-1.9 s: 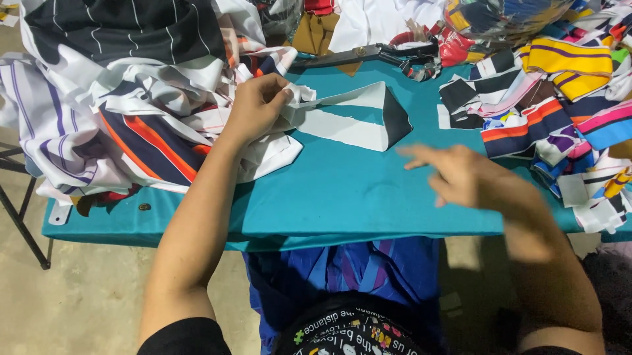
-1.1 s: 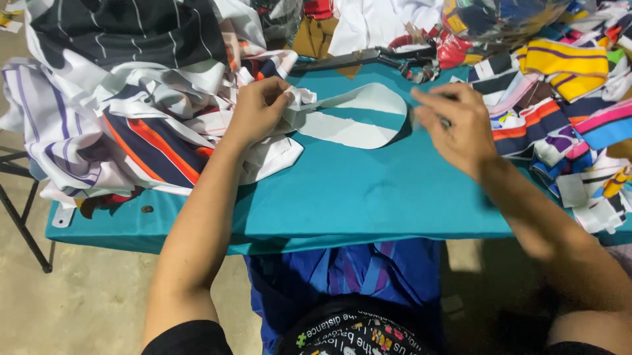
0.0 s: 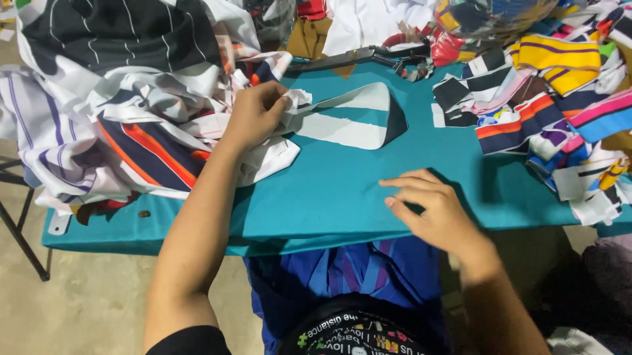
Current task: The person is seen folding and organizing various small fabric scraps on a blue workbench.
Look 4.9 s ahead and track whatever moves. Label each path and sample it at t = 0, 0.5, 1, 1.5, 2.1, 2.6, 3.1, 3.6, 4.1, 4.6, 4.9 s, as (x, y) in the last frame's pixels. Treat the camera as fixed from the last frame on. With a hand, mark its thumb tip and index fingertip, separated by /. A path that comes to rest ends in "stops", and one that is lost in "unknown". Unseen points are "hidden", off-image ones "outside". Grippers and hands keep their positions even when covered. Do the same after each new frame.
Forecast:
black fabric strip with white edges: (354, 116) (350, 118) (343, 115) (346, 85) (345, 84) (341, 90) (342, 92) (350, 88) (372, 95) (375, 99) (377, 97)
left hand: (288, 98)/(292, 97) (286, 96)/(289, 103) (283, 93)/(285, 99) (262, 78)/(269, 83) (263, 78)/(266, 85) (262, 77)/(267, 84) (263, 80)/(267, 84) (274, 83)/(273, 91) (306, 92)/(304, 100) (311, 102)/(304, 104) (313, 108)/(307, 106)
right hand: (396, 199)/(395, 209) (385, 109)/(400, 84) (411, 85)/(397, 79) (428, 90)/(413, 71) (430, 91)/(429, 72) (412, 90)/(403, 81) (409, 91)/(412, 72) (425, 77)/(428, 72) (440, 72)/(441, 69) (444, 75)/(447, 72) (452, 71)/(452, 69)

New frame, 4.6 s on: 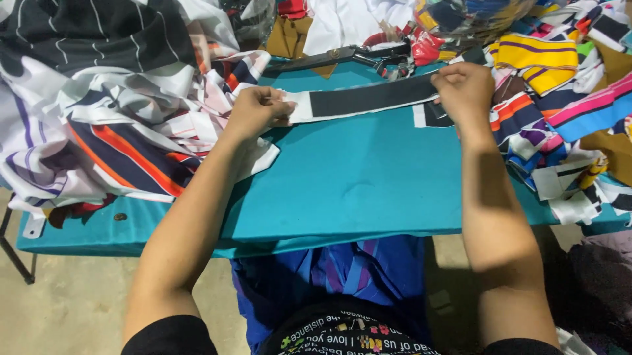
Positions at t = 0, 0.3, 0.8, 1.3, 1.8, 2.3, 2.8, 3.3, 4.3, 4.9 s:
black fabric strip with white edges: (361, 100) (364, 98) (365, 101) (340, 92) (339, 107) (328, 100) (338, 114) (371, 110) stops
left hand: (296, 103)/(289, 105) (299, 109)/(292, 107) (296, 111)/(292, 113) (263, 84)/(267, 87) (262, 91)/(264, 87) (253, 77)/(254, 79) (289, 97)/(286, 93) (355, 97)/(353, 97) (370, 106)/(373, 102) (372, 104)/(375, 105)
right hand: (431, 76)/(434, 73) (439, 73)/(439, 70) (440, 75)/(439, 74) (417, 86)/(415, 86) (414, 100)/(409, 98) (401, 98)/(401, 97) (390, 104)/(389, 103) (387, 101)/(387, 101) (381, 103)/(383, 101) (381, 102)/(379, 100)

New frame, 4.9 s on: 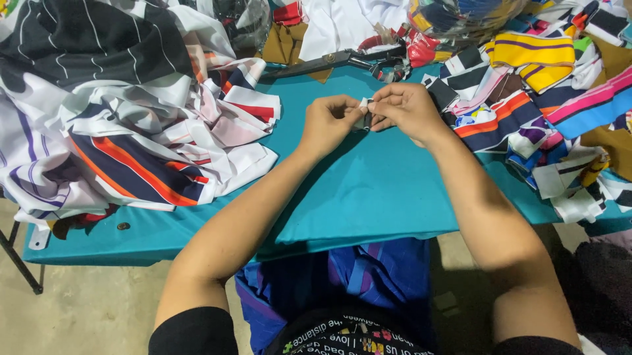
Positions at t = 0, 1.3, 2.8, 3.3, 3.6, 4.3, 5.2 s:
black fabric strip with white edges: (363, 116) (354, 77) (363, 109) (358, 110) (372, 110) (347, 113) (346, 109)
left hand: (363, 107)/(366, 107) (274, 64)/(281, 77) (358, 100)/(363, 102) (359, 104)/(361, 104) (370, 105)/(376, 101) (326, 116)/(327, 104) (312, 106)/(318, 100)
right hand: (372, 104)/(370, 102) (432, 72)/(434, 70) (371, 99)/(372, 98) (374, 104)/(371, 80) (372, 115)/(370, 101) (365, 111)/(358, 111) (371, 109)/(365, 107)

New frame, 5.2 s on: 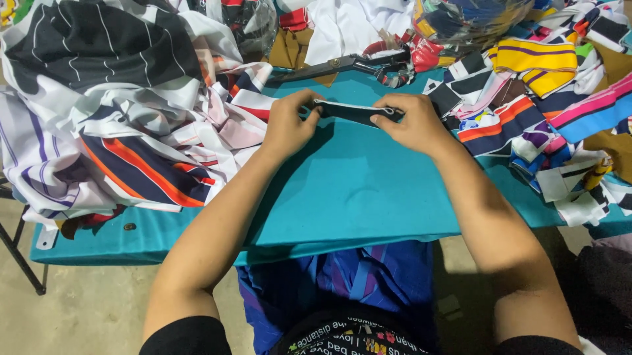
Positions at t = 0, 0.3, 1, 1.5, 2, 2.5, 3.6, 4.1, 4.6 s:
black fabric strip with white edges: (353, 112) (352, 105) (349, 95) (347, 99) (350, 114) (352, 113) (327, 125) (342, 118) (344, 119)
left hand: (319, 109)/(324, 103) (314, 101)/(319, 97) (311, 96)/(316, 90) (311, 84)/(318, 89) (321, 122)/(320, 103) (316, 110)/(323, 111) (327, 108)/(326, 115) (335, 120)/(339, 116) (331, 122)/(334, 115)
right hand: (377, 112)/(372, 111) (380, 106)/(377, 104) (386, 98)/(384, 90) (383, 90)/(376, 96) (382, 114)/(383, 101) (383, 105)/(386, 98) (340, 119)/(333, 117) (349, 119)/(342, 112) (353, 115)/(350, 116)

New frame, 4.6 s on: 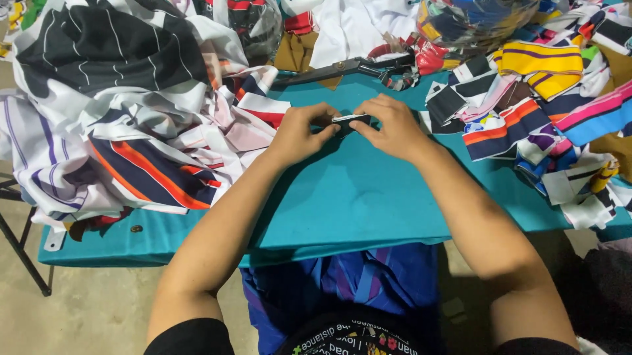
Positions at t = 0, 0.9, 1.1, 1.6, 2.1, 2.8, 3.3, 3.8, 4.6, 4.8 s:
left hand: (336, 126)/(340, 118) (343, 114)/(340, 108) (343, 123)/(337, 130) (343, 122)/(345, 112) (338, 122)/(343, 115) (331, 113)/(341, 112) (339, 122)/(341, 103) (342, 121)/(348, 119) (340, 127)/(343, 118) (338, 123)/(342, 115)
right hand: (358, 119)/(355, 119) (354, 115)/(351, 112) (358, 110)/(354, 107) (351, 116)/(350, 106) (351, 119)/(349, 106) (361, 115)/(345, 112) (351, 120)/(345, 109) (345, 132)/(352, 129) (357, 122)/(349, 117) (355, 122)/(350, 115)

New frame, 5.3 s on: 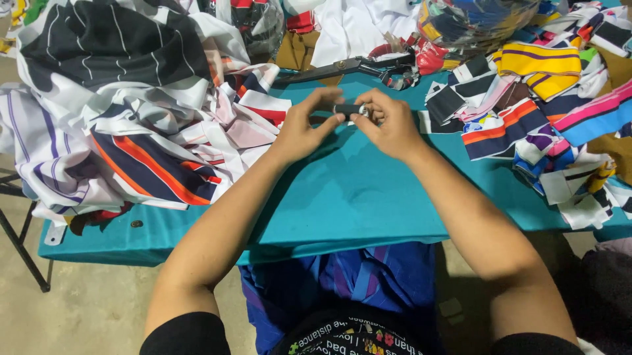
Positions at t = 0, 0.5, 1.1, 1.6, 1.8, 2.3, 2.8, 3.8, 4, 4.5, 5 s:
black fabric strip with white edges: (349, 110) (347, 120) (376, 96) (380, 90) (386, 98) hidden hidden hidden hidden hidden hidden
left hand: (343, 115)/(340, 96) (339, 116)/(339, 115) (374, 90)/(381, 88) (370, 89)/(371, 79) (373, 92)/(376, 88) (377, 104)/(379, 106) (377, 102)/(381, 100) (380, 117)/(377, 116) stops
right hand: (358, 116)/(357, 106) (367, 102)/(373, 107) (380, 102)/(383, 84) (384, 97)/(388, 84) (399, 101)/(398, 91) outside (447, 94)/(444, 78) (414, 130)/(413, 115) (415, 158)/(408, 135) (455, 111)/(468, 94) (438, 95)/(441, 78)

